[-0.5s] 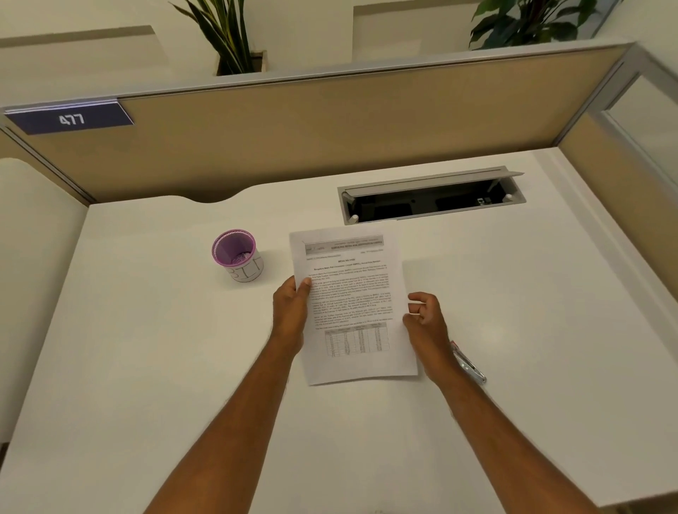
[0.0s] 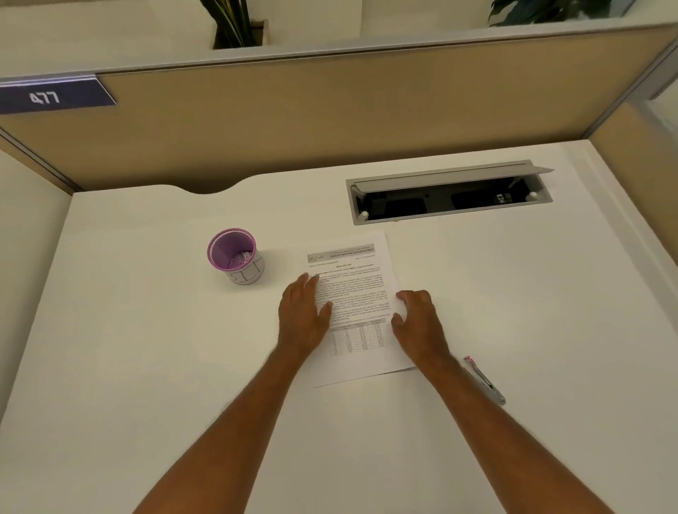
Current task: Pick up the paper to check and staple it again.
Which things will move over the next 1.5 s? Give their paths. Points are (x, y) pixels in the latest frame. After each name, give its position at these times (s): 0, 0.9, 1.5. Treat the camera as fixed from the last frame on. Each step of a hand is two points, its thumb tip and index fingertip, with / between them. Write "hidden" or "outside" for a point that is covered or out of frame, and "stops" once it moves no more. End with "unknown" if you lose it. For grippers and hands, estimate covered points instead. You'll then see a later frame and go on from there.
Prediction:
right hand: (399, 317)/(400, 299) (383, 309)/(397, 284) (385, 310)/(396, 282)

